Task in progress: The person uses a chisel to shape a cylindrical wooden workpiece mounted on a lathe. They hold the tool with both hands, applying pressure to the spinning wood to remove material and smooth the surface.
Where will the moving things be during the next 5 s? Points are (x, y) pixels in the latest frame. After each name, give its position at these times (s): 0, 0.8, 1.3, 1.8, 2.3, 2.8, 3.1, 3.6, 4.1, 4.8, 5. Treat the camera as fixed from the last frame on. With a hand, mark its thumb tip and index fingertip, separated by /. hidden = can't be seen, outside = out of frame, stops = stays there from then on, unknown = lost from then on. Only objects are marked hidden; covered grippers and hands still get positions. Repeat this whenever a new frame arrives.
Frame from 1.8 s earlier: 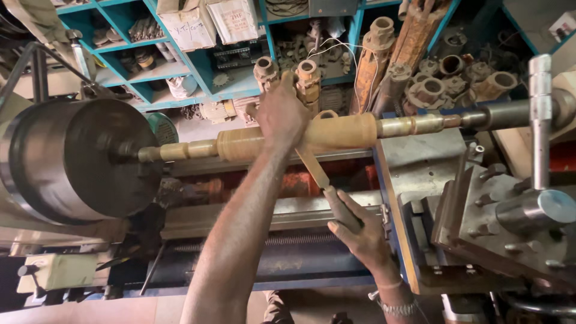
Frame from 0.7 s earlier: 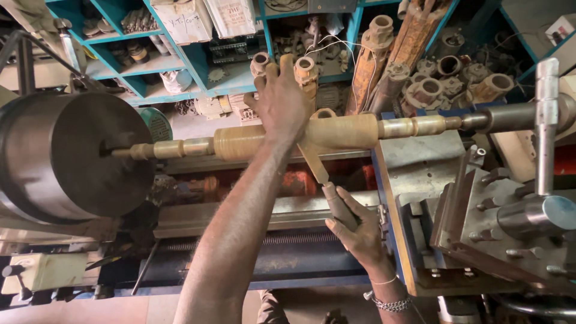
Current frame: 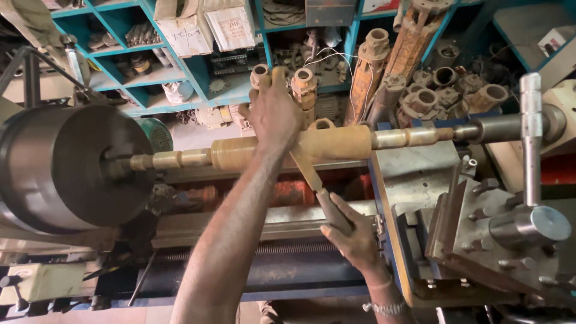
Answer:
left hand: (291, 103)/(281, 69) (300, 106)/(283, 72) (290, 97)/(281, 64) (288, 97)/(283, 69) (299, 105)/(276, 70) (289, 94)/(285, 70) (293, 102)/(285, 79) (299, 108)/(288, 79) (292, 103)/(292, 76) (296, 95)/(297, 70) (297, 99)/(300, 77)
right hand: (328, 229)/(332, 197) (325, 232)/(330, 199) (324, 233)/(330, 197) (323, 232)/(333, 199) (325, 232)/(333, 198) (322, 232)/(328, 198) (321, 230)/(327, 196) (321, 229)/(330, 197) (321, 232)/(327, 200) (315, 236)/(324, 202) (320, 233)/(330, 199)

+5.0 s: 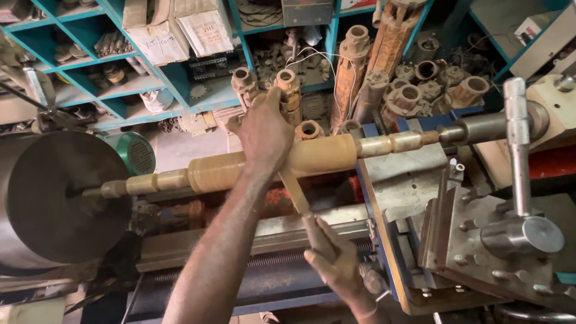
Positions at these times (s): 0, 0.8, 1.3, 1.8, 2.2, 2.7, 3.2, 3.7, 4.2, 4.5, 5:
flat metal file with handle: (294, 191) (293, 185) (292, 191) (297, 178) (293, 180) (293, 193) (295, 183) (292, 189) stops
left hand: (276, 116)/(278, 94) (270, 120)/(274, 96) (273, 127)/(272, 100) (269, 110)/(261, 77) (270, 117)/(258, 80) (276, 121)/(264, 89) (276, 123)/(266, 94) (280, 121)/(263, 86) (275, 122)/(263, 91) (272, 126)/(264, 103) (276, 118)/(266, 102)

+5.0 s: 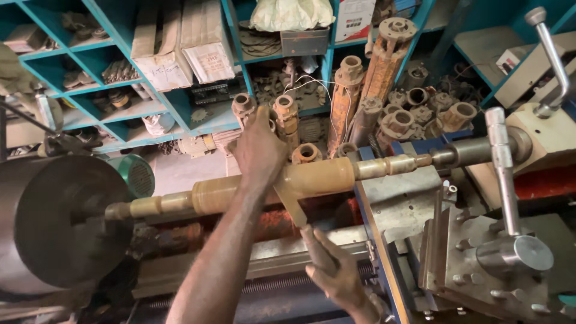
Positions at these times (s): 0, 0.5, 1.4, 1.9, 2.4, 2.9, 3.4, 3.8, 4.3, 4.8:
left hand: (280, 137)/(271, 121) (285, 136)/(279, 116) (285, 140)/(284, 117) (281, 137)/(279, 118) (278, 140)/(277, 116) (282, 144)/(280, 125) (279, 140)/(276, 113) (285, 138)/(279, 122) (280, 144)/(273, 117) (291, 134)/(274, 117)

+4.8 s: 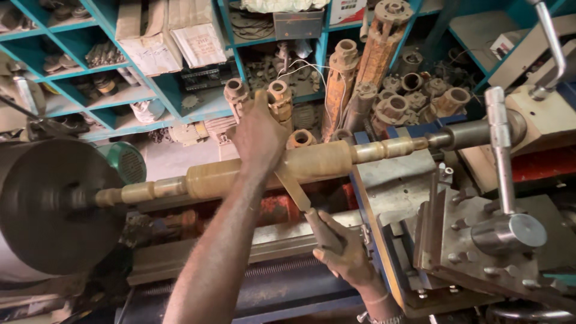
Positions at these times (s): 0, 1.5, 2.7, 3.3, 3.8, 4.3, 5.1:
flat metal file with handle: (292, 186) (287, 186) (289, 180) (287, 179) (283, 178) (279, 186) (274, 178)
left hand: (287, 119)/(269, 102) (265, 124)/(258, 97) (270, 122)/(263, 105) (267, 108)/(263, 88) (261, 115)/(258, 91) (259, 122)/(253, 98) (250, 115)/(247, 95)
right hand: (318, 252)/(320, 213) (311, 253)/(306, 215) (320, 245)/(319, 206) (312, 248)/(313, 203) (311, 242)/(314, 202) (307, 249)/(309, 206) (304, 250)/(304, 208)

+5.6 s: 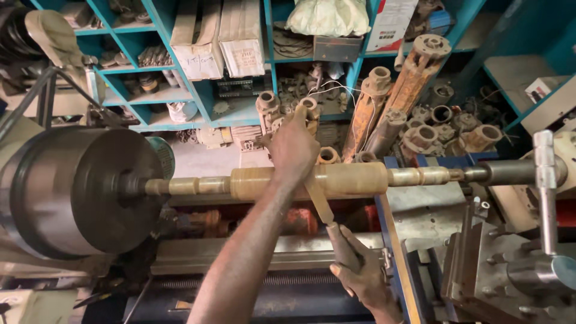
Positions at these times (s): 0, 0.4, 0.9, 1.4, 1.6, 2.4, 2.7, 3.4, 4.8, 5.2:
flat metal file with handle: (318, 198) (329, 201) (330, 199) (327, 199) (327, 206) outside outside (335, 236) (328, 195) (329, 196)
left hand: (302, 136)/(306, 115) (320, 148)/(322, 113) (319, 135)/(323, 109) (320, 137)/(321, 117) (322, 138)/(322, 104) outside outside (310, 294)/(302, 269) (298, 260)/(296, 242) (294, 258)/(293, 242)
right hand: (338, 263)/(342, 227) (340, 267)/(347, 231) (339, 266)/(348, 223) (335, 275)/(343, 234) (333, 274)/(339, 228) outside outside/(319, 317) (352, 163)/(351, 155) (340, 137)/(335, 115) (345, 134)/(342, 116)

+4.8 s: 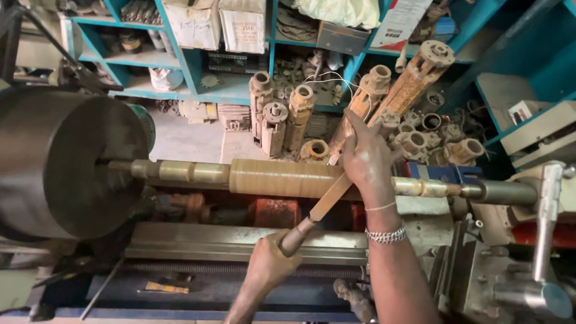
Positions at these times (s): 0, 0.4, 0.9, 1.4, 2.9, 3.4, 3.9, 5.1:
left hand: (296, 256)/(294, 238) (293, 255)/(292, 238) (296, 253)/(295, 234) (303, 259)/(300, 248) (311, 258)/(305, 254) (309, 259)/(307, 253) (304, 262)/(299, 257) (293, 258)/(290, 253)
right hand: (352, 136)/(349, 112) (361, 134)/(359, 115) (358, 132)/(353, 115) (352, 125)/(348, 117) (358, 124)/(352, 125) (350, 126)/(346, 124) (349, 128)/(345, 130) (339, 126)/(333, 118)

